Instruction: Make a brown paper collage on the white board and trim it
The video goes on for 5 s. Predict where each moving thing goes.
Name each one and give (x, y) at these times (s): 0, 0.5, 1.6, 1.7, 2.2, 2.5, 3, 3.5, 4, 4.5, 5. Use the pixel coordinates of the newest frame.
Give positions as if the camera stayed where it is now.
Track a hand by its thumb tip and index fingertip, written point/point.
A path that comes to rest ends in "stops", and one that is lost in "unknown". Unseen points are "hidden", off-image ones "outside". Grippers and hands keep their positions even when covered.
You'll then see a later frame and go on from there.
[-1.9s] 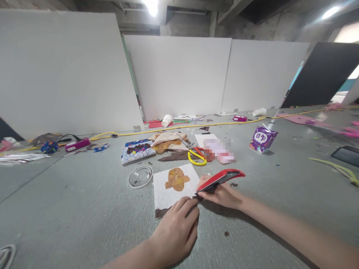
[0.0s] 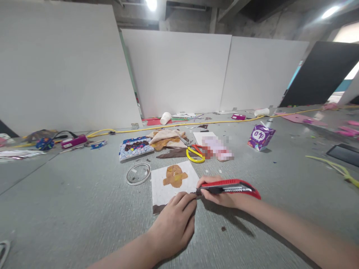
red and black utility knife: (227, 187) (228, 188) (225, 165) (225, 165) (225, 166) (225, 167) (224, 166) (225, 166) (225, 166) (225, 171) (226, 177)
left hand: (194, 217)/(203, 207) (194, 217)/(202, 207) (194, 213)/(203, 198) (194, 213)/(203, 198) (194, 213)/(203, 201) (193, 214)/(205, 204) (197, 211)/(204, 202) (194, 212)/(201, 200) (194, 210)/(201, 205) stops
right hand: (202, 191)/(199, 192) (202, 189)/(201, 191) (203, 174)/(202, 176) (203, 174)/(202, 176) (202, 175)/(202, 177) (202, 177)/(201, 178) (202, 177)/(201, 177) (202, 176)/(201, 177) (202, 176)/(201, 178) (201, 183)/(199, 181) (201, 190)/(198, 190)

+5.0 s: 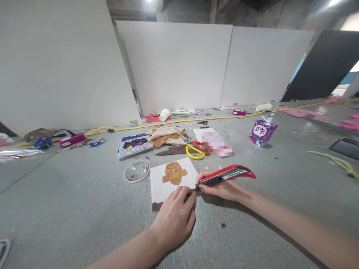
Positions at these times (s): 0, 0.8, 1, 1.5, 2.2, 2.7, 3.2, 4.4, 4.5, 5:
red and black utility knife: (225, 174) (227, 187) (228, 179) (229, 189) (231, 182) (231, 186) (233, 197) (218, 167) (216, 168) (207, 176)
left hand: (192, 208)/(200, 199) (192, 208)/(199, 199) (192, 207)/(200, 195) (192, 208)/(201, 197) (192, 208)/(201, 196) (192, 208)/(201, 195) (192, 208)/(201, 196) (184, 206)/(188, 207) stops
right hand: (201, 187)/(197, 187) (201, 189)/(196, 190) (201, 188)/(198, 188) (201, 190)/(198, 191) (202, 189)/(199, 190) (203, 190)/(200, 191) (205, 193)/(201, 194) (192, 179)/(198, 187) (191, 180)/(198, 188) (186, 185)/(195, 192)

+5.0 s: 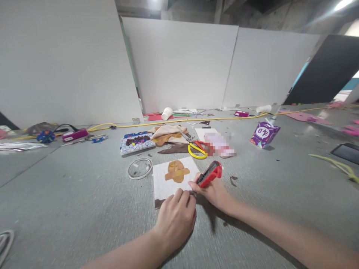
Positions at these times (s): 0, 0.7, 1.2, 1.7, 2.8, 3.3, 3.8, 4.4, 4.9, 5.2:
red and black utility knife: (209, 175) (210, 172) (207, 176) (224, 176) (225, 178) (226, 185) (225, 180) (226, 183) (226, 187) (227, 182)
left hand: (187, 205)/(191, 206) (190, 204)/(193, 202) stops
right hand: (189, 183)/(197, 190) (191, 179)/(200, 188) (191, 182)/(200, 188) (198, 185)/(196, 187) (198, 186)/(195, 189) stops

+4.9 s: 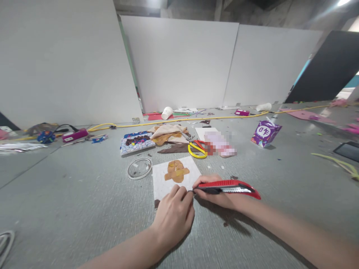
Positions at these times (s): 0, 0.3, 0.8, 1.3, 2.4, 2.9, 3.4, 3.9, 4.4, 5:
red and black utility knife: (226, 187) (227, 182) (229, 193) (229, 188) (225, 187) (228, 177) (216, 178) (215, 174) (211, 175) (225, 172)
right hand: (196, 191)/(194, 192) (198, 189)/(195, 192) (196, 191)/(196, 194) (197, 191)/(197, 193) (195, 191)/(193, 193) (200, 181)/(196, 183) (194, 185)/(198, 191) (194, 182)/(202, 192) (192, 183)/(202, 191) (199, 178)/(196, 178)

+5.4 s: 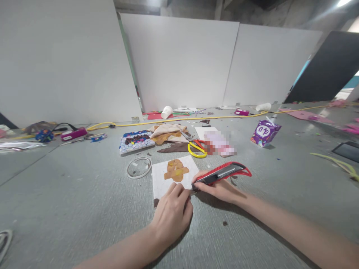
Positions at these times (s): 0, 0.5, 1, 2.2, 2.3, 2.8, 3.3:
red and black utility knife: (221, 173) (221, 178) (222, 176) (226, 183) (226, 177) (227, 180) (228, 166)
right hand: (197, 184)/(193, 185) (196, 187)/(192, 189) (198, 185)/(193, 188) (198, 189)/(195, 192) (199, 186)/(196, 190) (199, 187)/(196, 190) (201, 177)/(200, 179)

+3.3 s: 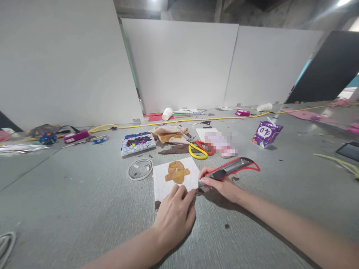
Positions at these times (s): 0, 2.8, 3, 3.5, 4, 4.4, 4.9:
red and black utility knife: (229, 168) hidden (234, 165) (226, 176) (222, 171) (214, 166) (213, 167)
left hand: (191, 202)/(196, 196) (190, 190)/(194, 186) (192, 197)/(195, 199) (191, 201)/(195, 199) (193, 202)/(198, 194) stops

